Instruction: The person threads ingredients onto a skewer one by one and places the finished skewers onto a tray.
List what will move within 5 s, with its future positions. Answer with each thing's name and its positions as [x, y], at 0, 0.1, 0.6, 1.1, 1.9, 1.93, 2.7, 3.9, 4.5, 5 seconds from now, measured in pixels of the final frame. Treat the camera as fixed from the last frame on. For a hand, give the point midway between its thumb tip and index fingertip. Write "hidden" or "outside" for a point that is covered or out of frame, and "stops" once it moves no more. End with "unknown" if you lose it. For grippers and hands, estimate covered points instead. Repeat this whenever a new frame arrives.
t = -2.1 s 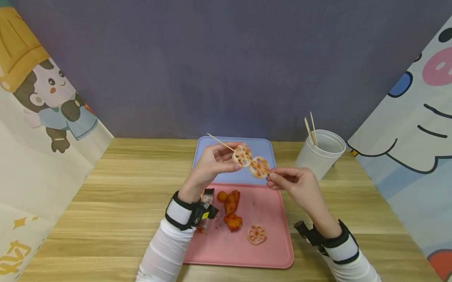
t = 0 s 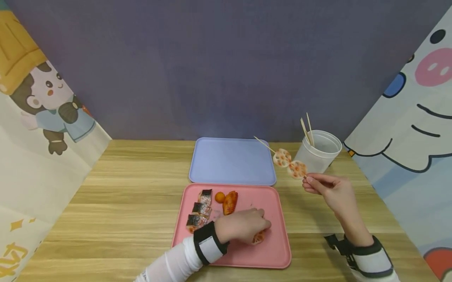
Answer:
lotus root slice: [297, 169] [297, 170] [296, 167] [289, 157] [283, 158] [283, 159] [274, 169] [269, 172] stops
lotus root slice: [282, 158] [282, 158] [281, 155] [274, 145] [266, 146] [266, 145] [255, 159] [250, 162] stops
lotus root slice: [257, 237] [257, 237] [259, 231] [249, 188] [217, 148] [216, 147] [197, 136] [201, 137] [206, 139] [207, 140]
bamboo skewer: [282, 158] [282, 158] [282, 156] [275, 145] [266, 146] [266, 145] [254, 158] [249, 161] stops
left hand: [263, 240] [263, 240] [267, 233] [256, 191] [223, 145] [222, 144] [198, 131] [203, 133] [208, 136] [210, 137]
right hand: [310, 178] [310, 178] [308, 176] [302, 166] [296, 166] [296, 167] [290, 177] [285, 179] stops

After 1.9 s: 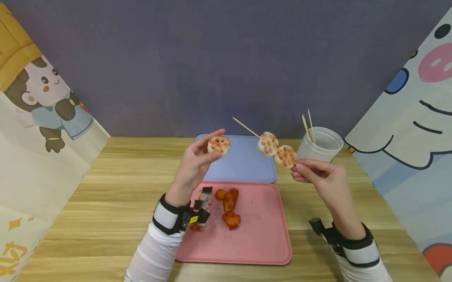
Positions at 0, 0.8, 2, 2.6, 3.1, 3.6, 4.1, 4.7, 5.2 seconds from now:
lotus root slice: [285, 157] [276, 168] [271, 170] stops
lotus root slice: [268, 143] [257, 157] [252, 160] stops
lotus root slice: [218, 146] [198, 134] [203, 136] [208, 137] [209, 138] [216, 143] [220, 144] [218, 145] [216, 147]
bamboo skewer: [268, 143] [256, 156] [251, 159] [249, 158] [249, 159] stops
left hand: [223, 142] [200, 129] [204, 131] [209, 134] [211, 135] [218, 139] [222, 141] [220, 143] [219, 145]
right hand: [299, 165] [292, 175] [287, 177] stops

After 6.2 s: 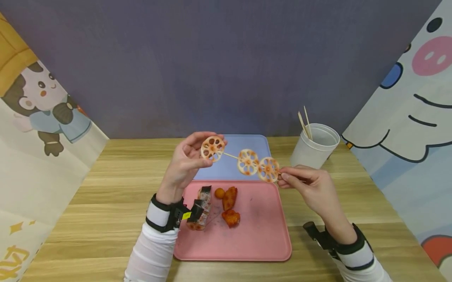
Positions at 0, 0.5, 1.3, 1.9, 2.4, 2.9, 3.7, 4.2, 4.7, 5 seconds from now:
lotus root slice: [268, 169] [268, 170] [266, 171] [269, 176] [263, 176] [263, 175] [260, 179] [257, 179] [259, 161] [260, 156]
lotus root slice: [248, 162] [248, 162] [246, 163] [246, 168] [242, 169] [242, 166] [241, 168] [241, 165] [251, 148] [253, 144]
lotus root slice: [213, 149] [213, 149] [210, 149] [208, 154] [219, 160] [223, 157] [224, 157] [227, 153] [244, 136] [247, 134]
bamboo skewer: [247, 161] [247, 162] [245, 163] [245, 167] [242, 169] [242, 166] [242, 168] [242, 166] [253, 150] [255, 147]
left hand: [214, 148] [214, 149] [211, 149] [208, 154] [217, 160] [222, 159] [225, 158] [225, 151] [192, 150] [181, 157]
right hand: [285, 175] [285, 175] [283, 178] [287, 183] [280, 180] [280, 181] [274, 187] [269, 189] [269, 171] [267, 165]

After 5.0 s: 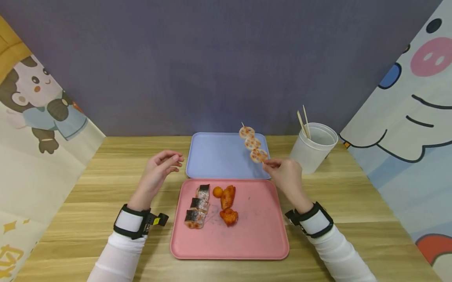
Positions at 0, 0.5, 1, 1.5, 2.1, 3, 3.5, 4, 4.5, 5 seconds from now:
lotus root slice: [258, 155] [256, 156] [253, 159] [249, 163] stops
lotus root slice: [252, 143] [251, 147] [251, 151] [247, 153] stops
lotus root slice: [246, 133] [247, 140] [248, 144] stops
bamboo skewer: [254, 146] [252, 149] [251, 153] [248, 155] stops
left hand: [179, 156] [156, 167] [141, 170] [142, 170] [143, 170] [178, 158] [191, 148] [191, 142] [190, 143] [195, 142]
right hand: [266, 164] [263, 162] [261, 164] [253, 171] [253, 174] [309, 131] [308, 126] [307, 124] [308, 123] [316, 117]

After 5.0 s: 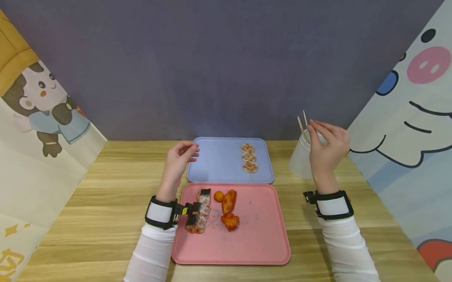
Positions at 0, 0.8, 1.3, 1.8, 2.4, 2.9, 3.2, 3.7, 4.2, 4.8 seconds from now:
bamboo skewer: [309, 131] [316, 137] [279, 151] [266, 156] [254, 149] [239, 147] [236, 147] [237, 150] [239, 150] [261, 149]
left hand: [197, 146] [218, 145] [240, 150] [258, 161] [252, 157] [245, 152] [241, 148] [239, 147] [241, 148] [242, 208]
right hand: [315, 121] [338, 128] [313, 137] [287, 145] [288, 143] [272, 159] [272, 172] [271, 184] [273, 184] [293, 179]

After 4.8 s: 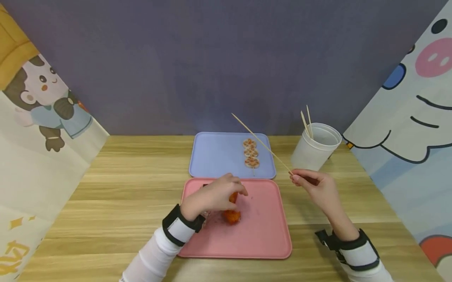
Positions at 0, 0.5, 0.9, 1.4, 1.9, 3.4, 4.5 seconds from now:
bamboo skewer: [263, 145] [275, 145] [273, 146] [272, 147] [264, 142] [250, 148] [251, 149]
orange glazed chicken chunk: [232, 216] [232, 216] [233, 215] [234, 215] [227, 183] [194, 133] [197, 134]
left hand: [244, 204] [235, 221] [235, 223] [236, 222] [231, 188] [200, 133] [203, 135]
right hand: [295, 175] [306, 176] [305, 176] [304, 174] [301, 166] [296, 160] [298, 161]

